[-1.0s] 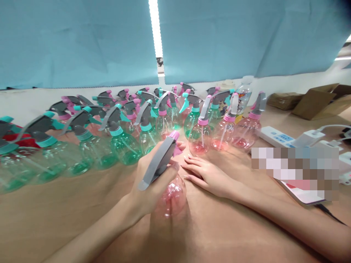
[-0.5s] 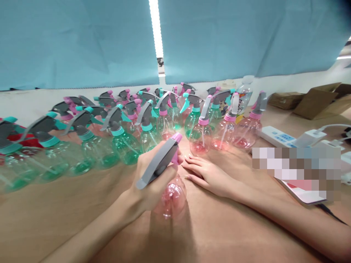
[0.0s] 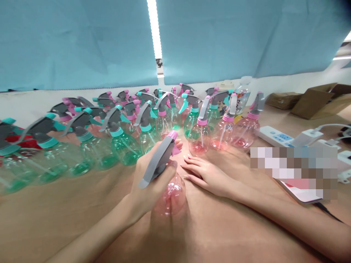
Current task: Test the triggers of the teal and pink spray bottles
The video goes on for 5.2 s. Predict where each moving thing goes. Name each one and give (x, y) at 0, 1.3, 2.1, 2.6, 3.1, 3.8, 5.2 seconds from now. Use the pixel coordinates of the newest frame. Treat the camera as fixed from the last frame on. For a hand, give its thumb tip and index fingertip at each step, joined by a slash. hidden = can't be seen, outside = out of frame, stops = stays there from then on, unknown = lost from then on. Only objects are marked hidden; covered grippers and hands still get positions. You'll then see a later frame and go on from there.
left hand: (176, 163)/(172, 166) (176, 163)/(178, 154) (176, 164)/(177, 157) (170, 168)/(173, 165) (172, 165)/(174, 166) (175, 163)/(177, 157) (181, 169)/(186, 169)

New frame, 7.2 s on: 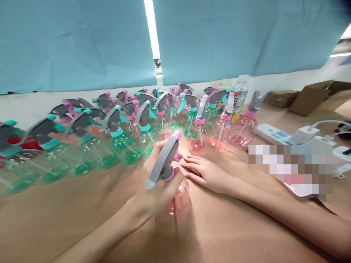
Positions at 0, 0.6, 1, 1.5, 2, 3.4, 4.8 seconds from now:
pink spray bottle with grey head: (171, 179) (170, 177) (170, 178) (170, 177) (170, 178) (170, 178) (175, 171)
left hand: (178, 169)/(185, 153) (177, 166)/(183, 165) (177, 165)/(182, 168) (179, 165)/(181, 169) (179, 166)/(182, 170) (177, 165)/(182, 162) (187, 170)/(174, 138)
right hand: (185, 176)/(179, 167) (186, 175)/(180, 167) (185, 174)/(180, 168) (186, 175)/(179, 168) (186, 175)/(180, 168) (186, 175)/(180, 169) (171, 181)/(173, 162)

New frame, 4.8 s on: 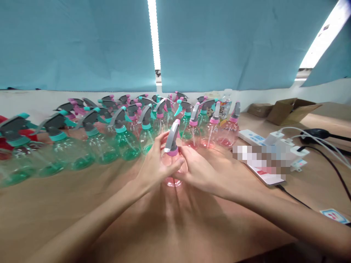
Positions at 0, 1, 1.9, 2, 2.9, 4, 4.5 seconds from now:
pink spray bottle with grey head: (173, 157) (169, 132) (173, 124) stops
pink spray bottle with grey head: (192, 129) (192, 129) (194, 128) (194, 128) (204, 139) (186, 155) (185, 150)
left hand: (182, 159)/(172, 134) (161, 169)/(161, 158) (177, 160)/(179, 152) (178, 160)/(180, 151) (189, 152)/(186, 147) (182, 148)/(187, 140) (181, 150)/(181, 149)
right hand: (168, 169)/(170, 154) (167, 142)/(171, 125) (191, 132)/(196, 120) (188, 131)/(195, 120) (192, 145)/(199, 139) (195, 170)/(193, 162) (194, 169)/(191, 156)

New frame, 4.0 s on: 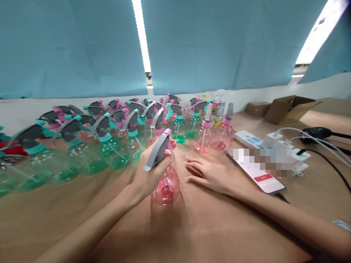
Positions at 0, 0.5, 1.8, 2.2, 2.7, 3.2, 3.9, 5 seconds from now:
left hand: (168, 159)/(174, 150) (167, 162)/(166, 161) (166, 162)/(170, 164) (168, 161)/(174, 148) (171, 158)/(173, 155) (171, 156)/(171, 161) (168, 162)/(170, 159) (169, 160)/(166, 165)

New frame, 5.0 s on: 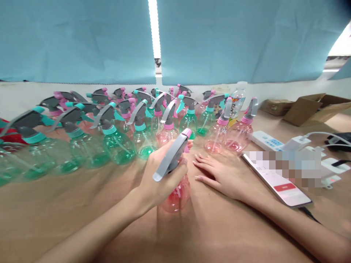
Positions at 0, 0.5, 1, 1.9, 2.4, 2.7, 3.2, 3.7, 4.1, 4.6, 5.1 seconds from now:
left hand: (183, 163)/(180, 168) (183, 162)/(183, 164) (180, 162)/(181, 161) (182, 163)/(185, 158) (180, 162)/(185, 159) (182, 162)/(187, 152) (181, 164)/(183, 157) (179, 164)/(185, 155) (181, 164)/(187, 150) (180, 163)/(181, 160) (180, 163)/(183, 159)

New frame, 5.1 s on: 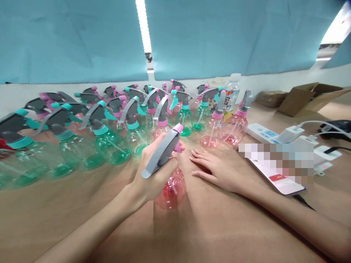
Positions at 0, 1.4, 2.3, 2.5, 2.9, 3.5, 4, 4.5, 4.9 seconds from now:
pink spray bottle with grey head: (168, 172) (170, 170) (171, 171) (171, 170) (172, 170) (188, 159) (197, 136) (189, 127) (191, 127)
left hand: (174, 160)/(177, 156) (181, 160)/(184, 140) (178, 166)/(185, 144) (179, 164)/(186, 148) (183, 160)/(188, 148) (201, 142)/(196, 133) (197, 139)/(186, 123) (185, 169)/(184, 160) (190, 172)/(189, 164)
right hand: (194, 175)/(188, 160) (194, 174)/(188, 159) (194, 174)/(189, 160) (193, 174)/(188, 160) (193, 174)/(187, 163) (198, 185)/(191, 149) (191, 150)/(196, 135) (186, 138)/(189, 122) (211, 132)/(210, 123)

